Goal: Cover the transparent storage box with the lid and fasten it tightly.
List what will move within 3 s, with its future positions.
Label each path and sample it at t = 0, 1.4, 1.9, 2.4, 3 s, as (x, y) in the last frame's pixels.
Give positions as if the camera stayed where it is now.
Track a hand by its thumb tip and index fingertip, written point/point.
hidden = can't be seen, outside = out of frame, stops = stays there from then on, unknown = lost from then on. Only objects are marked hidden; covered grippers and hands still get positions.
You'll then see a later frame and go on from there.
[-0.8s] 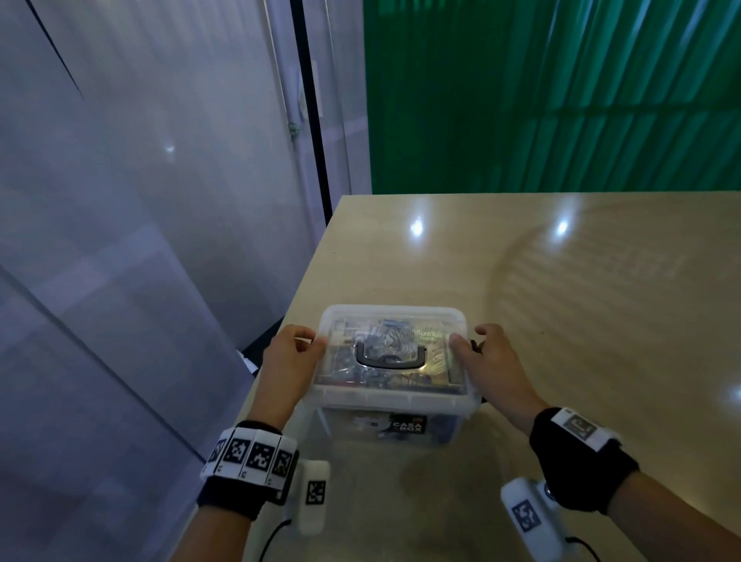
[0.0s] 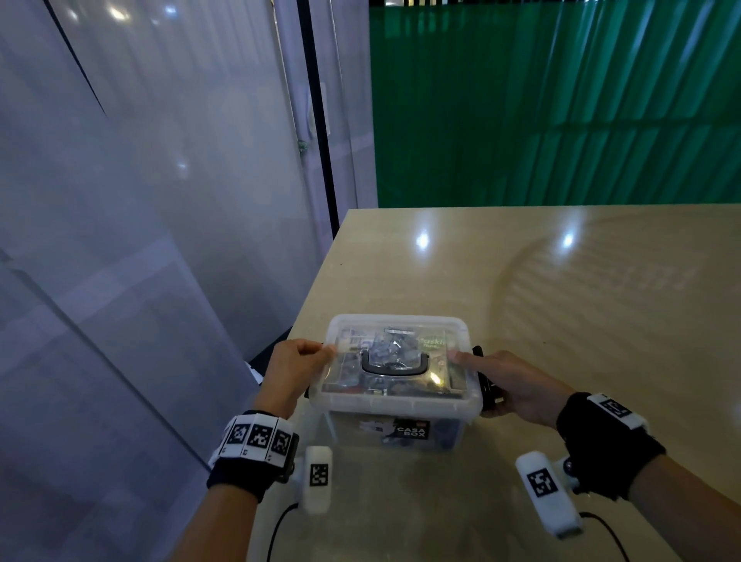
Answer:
transparent storage box with lid: (395, 378) (396, 378) (398, 380) (421, 364) (499, 345)
left hand: (333, 345)/(330, 356) (373, 345)/(333, 347) (370, 346)/(331, 343) (391, 336)/(364, 323) (499, 342)/(457, 309)
right hand: (449, 357)/(457, 379) (424, 355)/(446, 365) (420, 357)/(447, 362) (446, 357)/(470, 324) (541, 366)/(542, 325)

